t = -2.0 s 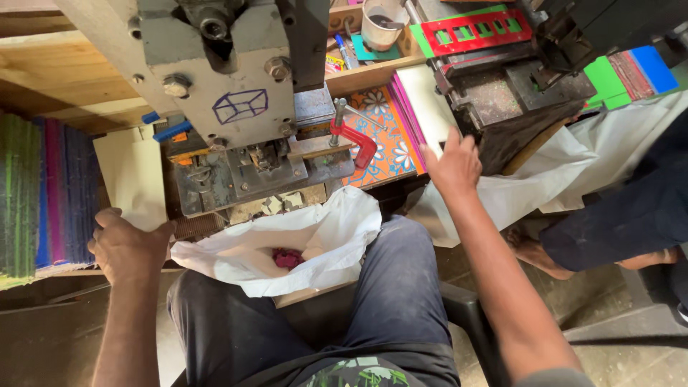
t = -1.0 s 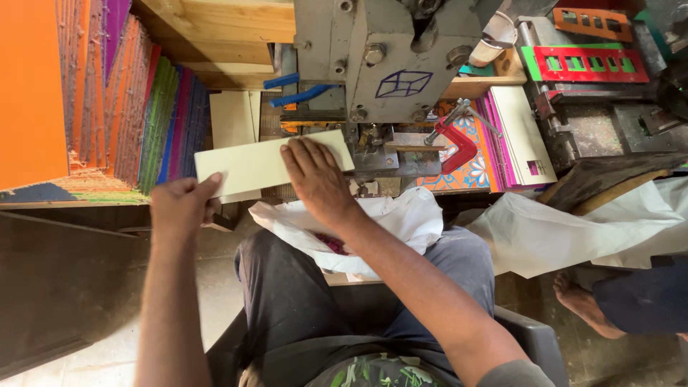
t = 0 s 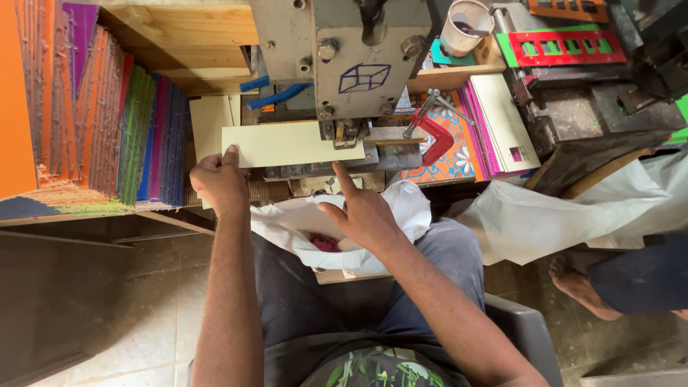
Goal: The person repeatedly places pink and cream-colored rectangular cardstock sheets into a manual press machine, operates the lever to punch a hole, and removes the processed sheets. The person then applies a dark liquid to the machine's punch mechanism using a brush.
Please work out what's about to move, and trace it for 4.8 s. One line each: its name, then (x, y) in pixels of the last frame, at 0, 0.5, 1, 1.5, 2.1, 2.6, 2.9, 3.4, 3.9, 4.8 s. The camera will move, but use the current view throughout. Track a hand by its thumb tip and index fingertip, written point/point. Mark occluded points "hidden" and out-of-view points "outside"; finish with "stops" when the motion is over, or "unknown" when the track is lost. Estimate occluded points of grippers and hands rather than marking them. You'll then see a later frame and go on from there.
cream cardstock sheet: (292, 143) (296, 146) (295, 147) (296, 149) (296, 147) (295, 148) (266, 179) (312, 216) (523, 184) (498, 124)
cream cardstock sheet: (210, 134) (210, 134) (210, 134) (210, 134) (210, 134) (210, 134) (210, 134) (210, 134) (210, 134) (205, 219)
left hand: (234, 147)/(237, 162) (237, 150)/(239, 162) (237, 151)/(240, 164) (237, 153)/(238, 164) (237, 151)/(241, 164) (236, 151)/(240, 164) (201, 179)/(207, 194) (233, 209)/(236, 215) (229, 185)/(204, 176) (193, 276)/(157, 228)
right hand: (323, 210)/(342, 163) (328, 211)/(344, 163) (328, 212)/(344, 164) (328, 214)/(344, 166) (328, 213)/(345, 164) (327, 212)/(345, 163) (332, 247)/(343, 210) (368, 269)/(393, 200) (516, 234)/(545, 214) (367, 242)/(380, 197)

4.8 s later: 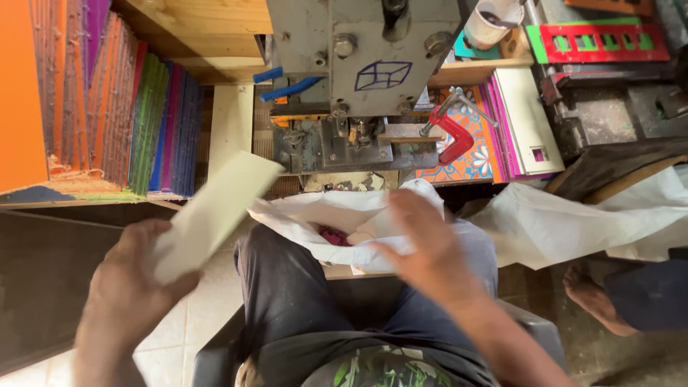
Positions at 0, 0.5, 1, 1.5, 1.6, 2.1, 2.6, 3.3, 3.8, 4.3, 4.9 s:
cream cardstock sheet: (213, 218) (265, 170) (266, 147) (267, 148) (267, 147) (266, 147) (268, 143) (268, 146) (278, 146) (308, 144) (305, 144)
left hand: (200, 273)/(165, 223) (204, 190)/(194, 203) (207, 154)/(210, 167) (208, 149)/(210, 163) (208, 149)/(211, 163) (208, 150)/(211, 166) (212, 156)/(212, 169) (213, 160)/(208, 182) (221, 160)/(220, 177) (253, 156)/(254, 176) (249, 156)/(251, 177)
right hand: (377, 245)/(393, 201) (287, 182)/(276, 153) (318, 194)/(329, 161) (326, 200)/(334, 162) (326, 202)/(334, 162) (322, 204)/(335, 161) (322, 204)/(342, 158) (321, 207)/(340, 161) (334, 211)/(351, 161) (356, 207)/(380, 158) (352, 205)/(377, 158)

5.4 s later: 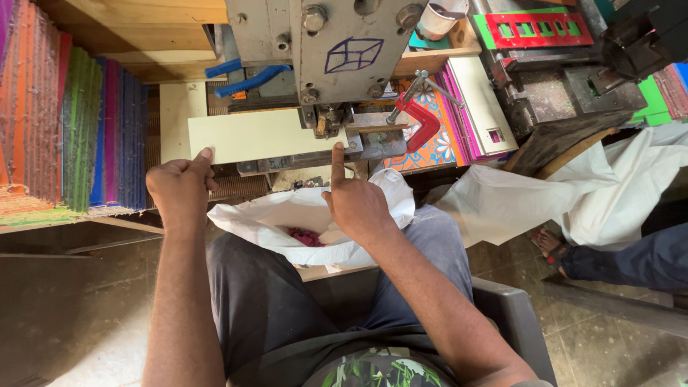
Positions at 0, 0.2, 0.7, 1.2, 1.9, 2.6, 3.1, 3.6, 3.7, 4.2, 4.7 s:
cream cardstock sheet: (268, 134) (267, 134) (267, 135) (268, 138) (241, 184) (476, 249) (486, 114) (486, 98) (485, 105) stops
cream cardstock sheet: (177, 124) (177, 124) (177, 124) (177, 124) (177, 124) (205, 124) (206, 151) (196, 142) (187, 157) (212, 222) (208, 167)
left hand: (207, 151)/(210, 173) (207, 151)/(210, 173) (206, 152)/(211, 173) (205, 151)/(208, 173) (169, 195)/(173, 211) (224, 174)/(172, 160) (205, 213)/(151, 191) (206, 194)/(156, 178) (189, 218)/(137, 202) (151, 281)/(104, 225) (144, 191)/(149, 198)
right hand: (325, 197)/(345, 144) (324, 197)/(345, 144) (324, 197)/(345, 144) (324, 197)/(347, 144) (330, 223)/(348, 168) (500, 306)/(515, 261) (479, 165)/(502, 155) (474, 145)/(493, 131) (461, 166)/(478, 151) (244, 222)/(217, 191) (232, 175)/(216, 148)

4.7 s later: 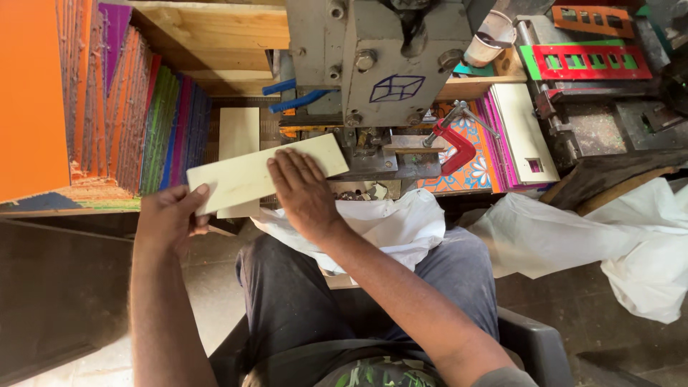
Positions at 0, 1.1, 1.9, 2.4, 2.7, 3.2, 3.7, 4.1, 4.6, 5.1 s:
cream cardstock sheet: (268, 174) (317, 149) (316, 149) (318, 149) (317, 149) (314, 155) (305, 226) (538, 231) (528, 133) (529, 138)
cream cardstock sheet: (239, 140) (239, 140) (239, 140) (239, 140) (239, 140) (239, 140) (239, 140) (248, 150) (252, 178) (261, 267)
left hand: (206, 189)/(209, 196) (257, 147)/(258, 155) (254, 149)/(258, 160) (270, 156)/(269, 159) (269, 155)/(270, 159) (262, 162)/(263, 166) (252, 225)/(257, 223) (272, 199)/(223, 182) (242, 226)/(200, 208) (217, 317)/(196, 275)
right hand: (280, 182)/(270, 157) (357, 199)/(364, 160) (367, 202)/(364, 160) (380, 207)/(365, 160) (378, 205)/(365, 159) (368, 209)/(361, 168) (359, 276)/(368, 210) (547, 291)/(571, 260) (514, 177)/(541, 178) (462, 225)/(457, 215)

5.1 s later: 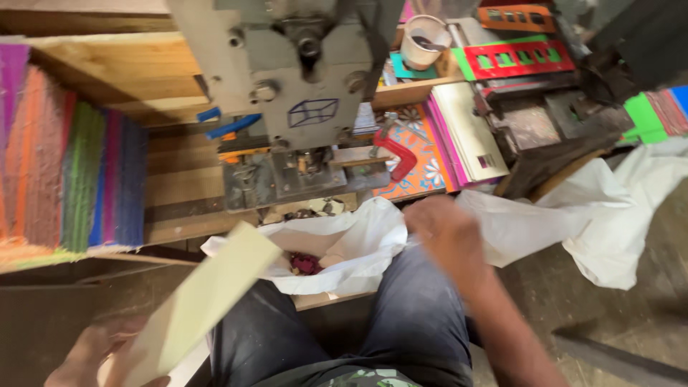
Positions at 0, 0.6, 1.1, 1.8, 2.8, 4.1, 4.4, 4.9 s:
cream cardstock sheet: (199, 306) (176, 220) (188, 187) (251, 175) (255, 170) (251, 172) (241, 202) (359, 252)
left hand: (171, 359)/(141, 318) (137, 235)/(143, 247) (147, 191)/(153, 201) (200, 179)/(208, 190) (197, 177)/(200, 188) (198, 180)/(204, 191) (183, 218)/(186, 226) (281, 247)/(289, 252)
right hand: (415, 223)/(408, 213) (239, 214)/(221, 187) (280, 216)/(283, 182) (324, 215)/(329, 173) (323, 219)/(332, 172) (318, 223)/(329, 174) (317, 246)/(320, 204) (408, 302)/(414, 240)

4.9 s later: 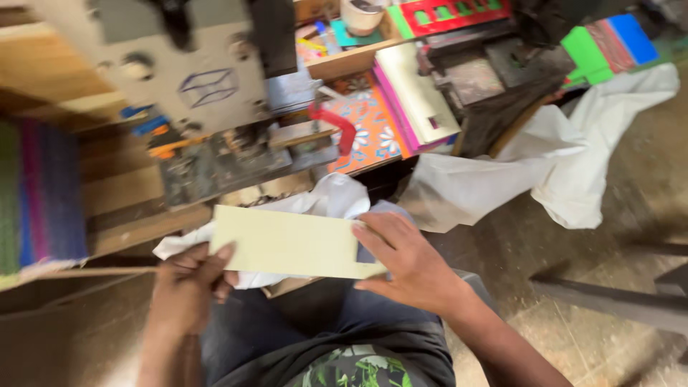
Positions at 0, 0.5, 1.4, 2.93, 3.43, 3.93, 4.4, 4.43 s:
cream cardstock sheet: (298, 244) (427, 125) (400, 78) (416, 96) stops
white paper cup: (363, 13) (363, 13) (363, 13) (363, 13) (363, 13) (384, 17) outside outside
small thin brush: (372, 8) (372, 8) (372, 8) (372, 8) (372, 8) (369, 3) outside outside
left hand: (229, 249)/(239, 253) (397, 141)/(386, 137) (389, 110)/(376, 96) (315, 291)/(316, 291) (309, 302)/(310, 305) unknown
right hand: (365, 286)/(361, 223) (427, 173)/(448, 148) (399, 118)/(411, 91) (402, 31)/(407, 13) (365, 45)/(371, 36) (365, 30)/(368, 30) (340, 8)/(346, 13) (345, 5)/(350, 6)

